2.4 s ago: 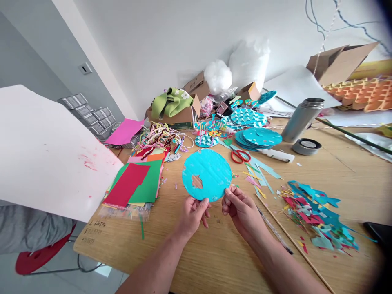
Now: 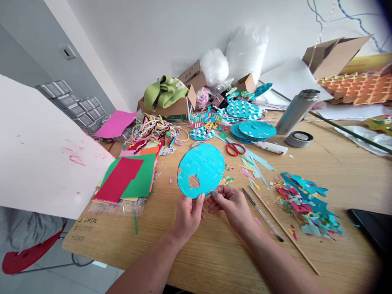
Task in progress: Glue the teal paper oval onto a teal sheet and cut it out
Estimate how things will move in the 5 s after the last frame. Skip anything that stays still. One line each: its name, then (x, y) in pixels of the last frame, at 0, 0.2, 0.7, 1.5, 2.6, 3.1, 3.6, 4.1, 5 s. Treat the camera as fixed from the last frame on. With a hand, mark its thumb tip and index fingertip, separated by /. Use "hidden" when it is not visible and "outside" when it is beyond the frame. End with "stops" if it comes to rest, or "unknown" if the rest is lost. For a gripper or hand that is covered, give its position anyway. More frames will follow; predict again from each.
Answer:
teal paper-covered oval: (201, 171) (197, 169) (205, 173) (201, 171) (207, 173) (205, 172) (203, 171) (209, 175) (210, 174)
right hand: (210, 191)/(213, 198) (208, 191)/(209, 193) (210, 194)/(209, 199) (210, 193)/(211, 199) (210, 197)/(212, 203) (209, 196)/(211, 202) (207, 193)/(209, 198) (210, 197)/(211, 204) (213, 200)/(216, 205)

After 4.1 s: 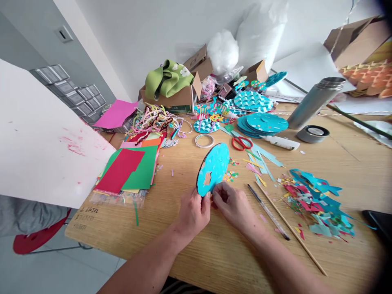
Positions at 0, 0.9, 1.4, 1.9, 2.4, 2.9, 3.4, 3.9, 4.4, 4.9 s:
teal paper-covered oval: (213, 169) (214, 168) (202, 162) (223, 186) (208, 197) (205, 206) stops
left hand: (208, 194)/(211, 193) (210, 194)/(213, 192) (201, 186)/(201, 194) (194, 183)/(200, 173) (181, 198)/(186, 186) (186, 213)/(182, 195) (187, 213)/(182, 195) (186, 214)/(183, 197) (180, 220)/(174, 203) (174, 236)/(170, 217)
right hand: (213, 193)/(215, 199) (216, 195)/(220, 201) (219, 185)/(217, 188) unknown

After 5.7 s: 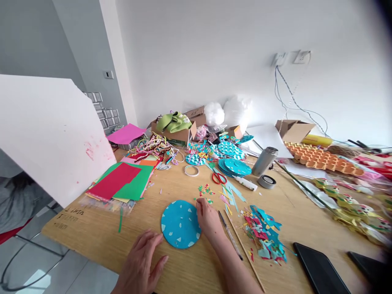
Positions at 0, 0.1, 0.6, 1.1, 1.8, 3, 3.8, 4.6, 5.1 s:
long light blue paper strip: hidden hidden hidden hidden hidden hidden (226, 174) (178, 196) (180, 200)
left hand: (163, 255)/(164, 238) (165, 256)/(164, 235) (162, 237)/(161, 217) (168, 195)/(167, 182) (173, 192)/(176, 182) (174, 192)/(176, 184) (174, 193)/(177, 185) (172, 187)/(178, 184) (171, 187)/(177, 185)
right hand: (199, 203)/(195, 204) (199, 203)/(196, 204) (202, 202)/(201, 206) (201, 197)/(202, 210) (215, 176)/(218, 177) (230, 184)/(232, 181) (230, 174)/(232, 174) (192, 200)/(194, 199) (232, 187)/(235, 186)

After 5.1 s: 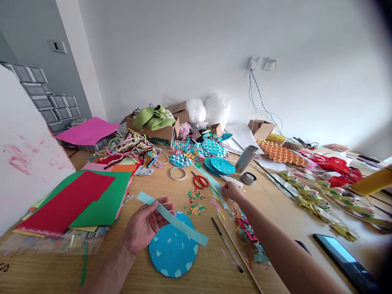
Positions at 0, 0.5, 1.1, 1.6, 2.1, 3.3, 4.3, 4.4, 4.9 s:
long light blue paper strip: (172, 219) (172, 223) (170, 220) (170, 227) (173, 234) (129, 218) outside outside outside
light blue paper strip: (216, 185) (216, 175) (183, 220) (164, 230) (163, 229) (147, 215) (157, 288) stops
light blue paper strip: (224, 192) (224, 192) (224, 192) (224, 192) hidden (190, 199) (188, 225) (188, 225) (188, 229)
left hand: (159, 203)/(167, 199) (161, 204)/(169, 204) (163, 209)/(173, 208) (157, 206)/(164, 200) (158, 207)/(166, 203) (124, 193)/(132, 184) (134, 261)/(147, 262) (137, 260)/(148, 260) (142, 257)/(152, 255)
right hand: (220, 188)/(222, 186) (229, 180)/(228, 180) (194, 222)/(194, 226) (228, 188)/(227, 190) unknown

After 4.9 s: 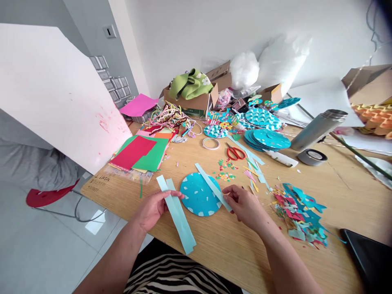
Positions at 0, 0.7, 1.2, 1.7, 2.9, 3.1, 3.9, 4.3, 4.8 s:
long light blue paper strip: (174, 214) (177, 212) (181, 213) (182, 214) stops
light blue paper strip: (181, 212) (185, 214) (188, 214) stops
left hand: (173, 191)/(181, 194) (176, 190)/(183, 193) (180, 191)/(188, 195) (181, 191)/(189, 195) (182, 191)/(191, 196) stops
right hand: (225, 195)/(222, 196) (223, 205)/(220, 207) (221, 206)/(219, 208) (220, 204)/(219, 210) (218, 207)/(216, 207) (220, 206)/(216, 206) (222, 205)/(219, 205) (221, 205)/(220, 205) (224, 206)/(220, 204)

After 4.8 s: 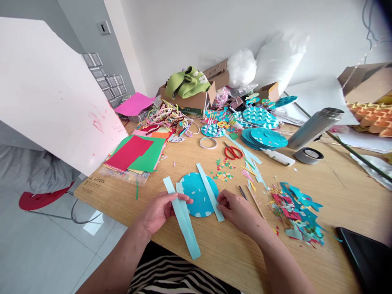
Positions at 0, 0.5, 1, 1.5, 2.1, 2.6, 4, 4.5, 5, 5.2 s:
long light blue paper strip: (180, 217) (180, 217) (180, 217) (183, 211) (184, 169) (200, 167) stops
light blue paper strip: (187, 218) (187, 218) (187, 218) (190, 212) (230, 205) (219, 195) (198, 195) stops
left hand: (179, 193)/(188, 199) (179, 194)/(188, 198) (179, 194)/(188, 199) (179, 191)/(189, 194) (181, 152)/(188, 157) (197, 158)/(196, 168) (191, 175)/(190, 177) (190, 176)/(190, 176) (191, 176)/(190, 167) (192, 176)/(191, 171)
right hand: (221, 206)/(218, 205) (222, 206)/(219, 204) (223, 206)/(219, 204) (197, 226)/(197, 228) (233, 199)/(232, 205) (226, 199)/(223, 206) (201, 221)/(200, 215) (201, 222)/(197, 213) (201, 222)/(196, 207) (202, 222)/(198, 209)

